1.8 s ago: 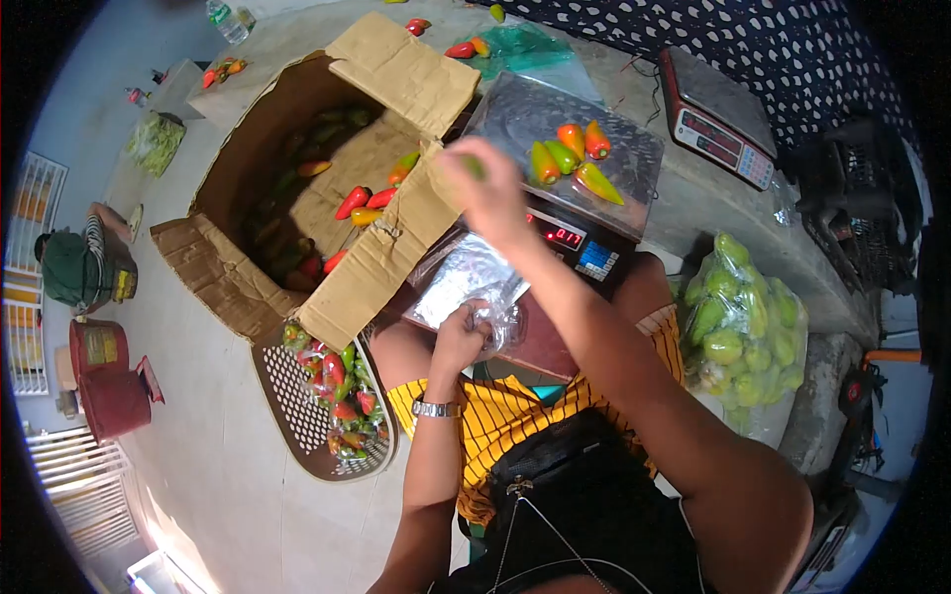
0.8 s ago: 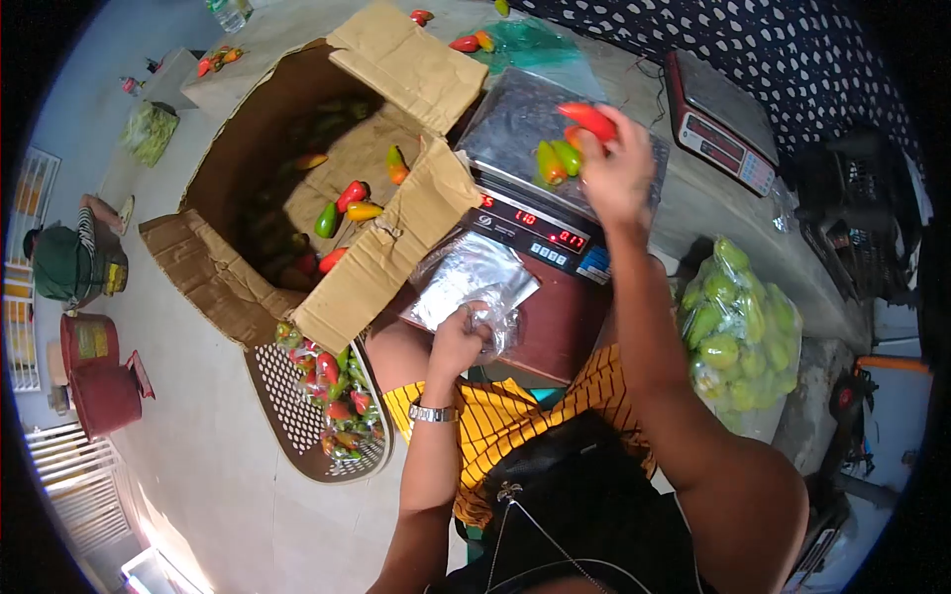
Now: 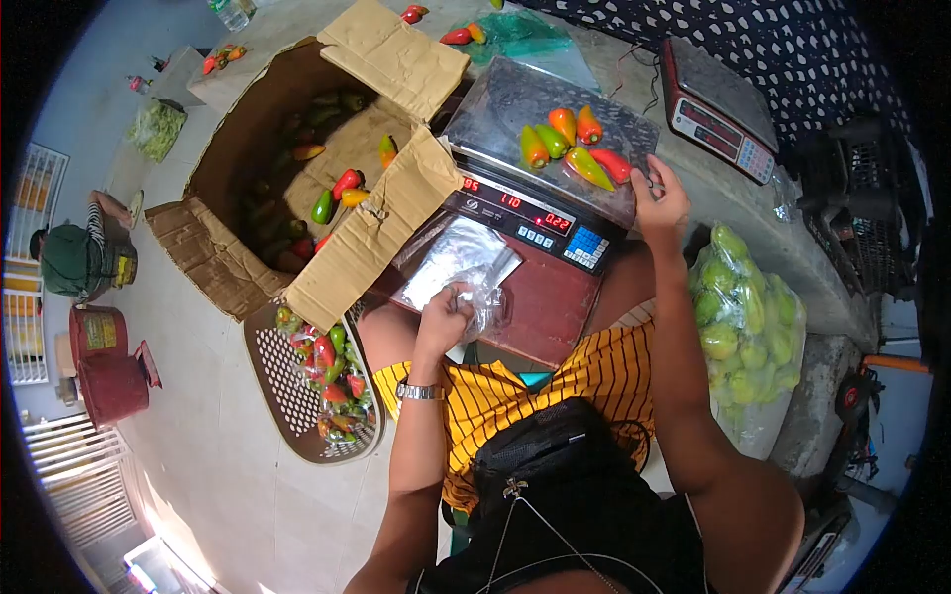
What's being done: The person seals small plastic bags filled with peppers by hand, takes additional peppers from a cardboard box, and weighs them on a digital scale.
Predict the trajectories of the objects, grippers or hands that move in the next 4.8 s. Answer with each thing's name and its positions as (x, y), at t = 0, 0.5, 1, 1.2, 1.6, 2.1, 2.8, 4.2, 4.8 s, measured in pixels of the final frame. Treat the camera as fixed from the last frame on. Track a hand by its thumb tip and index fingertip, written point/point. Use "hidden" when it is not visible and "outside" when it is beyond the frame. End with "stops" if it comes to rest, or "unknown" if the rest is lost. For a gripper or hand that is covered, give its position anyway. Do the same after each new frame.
slender red pepper: (611, 165) (611, 165) (611, 165) (611, 165) (611, 165) (611, 165) (611, 165) (611, 165) (651, 167)
yellow-green pepper: (588, 168) (588, 168) (578, 162) (588, 163) (298, 217) (318, 233) stops
plump red pepper: hidden hidden hidden hidden hidden hidden (368, 157) (582, 171) (576, 180)
right hand: (635, 173)/(650, 158) (629, 181)/(643, 163) (575, 171)/(585, 153) (571, 164)/(590, 140) (288, 210)/(305, 200) (399, 154)/(399, 142) (356, 149)/(369, 153) (588, 189)/(610, 160) (649, 180)/(661, 176)

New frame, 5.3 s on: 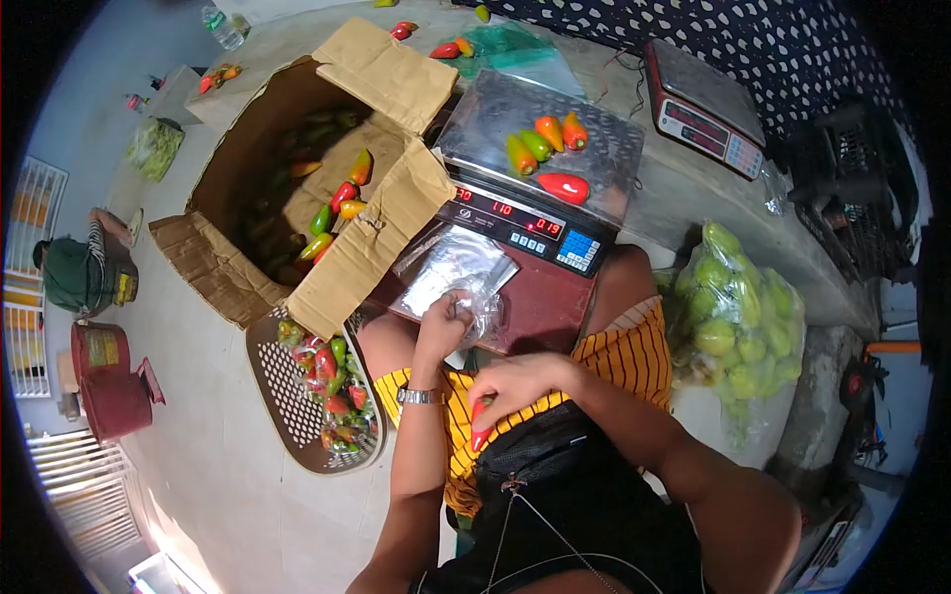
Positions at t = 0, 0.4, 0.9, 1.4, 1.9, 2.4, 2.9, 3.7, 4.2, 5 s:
slender red pepper: (480, 423) (336, 206) (320, 223) (323, 252) stops
yellow-orange pepper: (361, 166) (361, 166) (361, 166) (361, 166) (327, 196) (580, 150) (585, 164) stops
red-orange pepper: (574, 131) (574, 131) (574, 131) (574, 131) (574, 131) (574, 131) (573, 129) (659, 141) (598, 126) (577, 128)
right hand: (479, 426)/(483, 414) (333, 213)/(339, 215) (315, 198)/(330, 191) (372, 217)/(372, 196) (332, 212)/(336, 189) (581, 150)/(587, 160) (578, 139)/(597, 148) (674, 145)/(653, 134) (597, 131)/(598, 124) (517, 162)/(531, 138)

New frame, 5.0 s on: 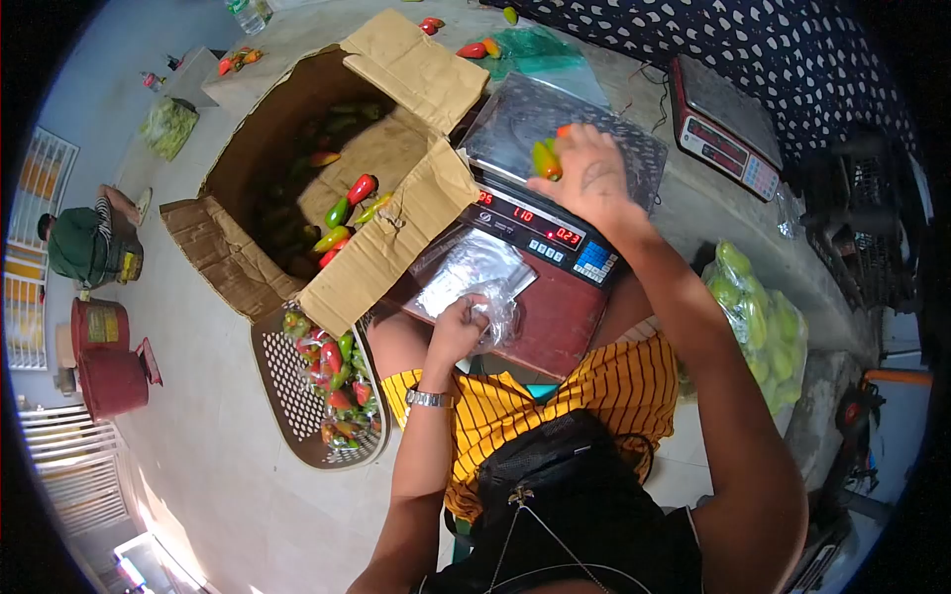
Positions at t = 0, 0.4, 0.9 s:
green pepper with orange base: (545, 160) (494, 150) hidden
right hand: (544, 171)/(560, 147) (504, 150)/(513, 145) (333, 227)/(342, 217)

